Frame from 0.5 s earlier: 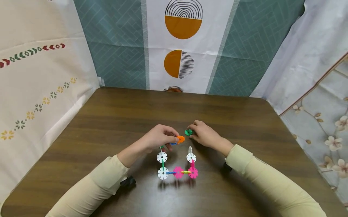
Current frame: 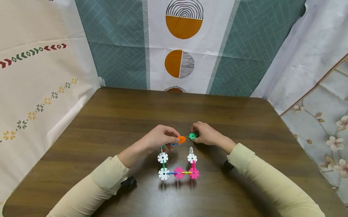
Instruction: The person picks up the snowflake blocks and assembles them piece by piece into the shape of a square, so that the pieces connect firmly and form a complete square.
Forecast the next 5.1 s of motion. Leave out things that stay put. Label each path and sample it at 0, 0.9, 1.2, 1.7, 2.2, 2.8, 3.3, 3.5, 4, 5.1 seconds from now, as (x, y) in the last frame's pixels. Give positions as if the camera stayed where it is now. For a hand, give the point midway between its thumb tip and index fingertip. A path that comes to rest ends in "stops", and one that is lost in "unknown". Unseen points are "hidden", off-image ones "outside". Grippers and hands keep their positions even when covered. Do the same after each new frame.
green snowflake block: (192, 136) (189, 140) (188, 140) (189, 138) (188, 137) (185, 132) (186, 135) stops
left hand: (178, 141) (178, 141) (178, 142) (179, 140) (179, 140) (180, 133) (181, 136) (181, 137) (183, 138) (183, 140)
right hand: (191, 137) (188, 142) (187, 141) (186, 139) (187, 138) (186, 147) stops

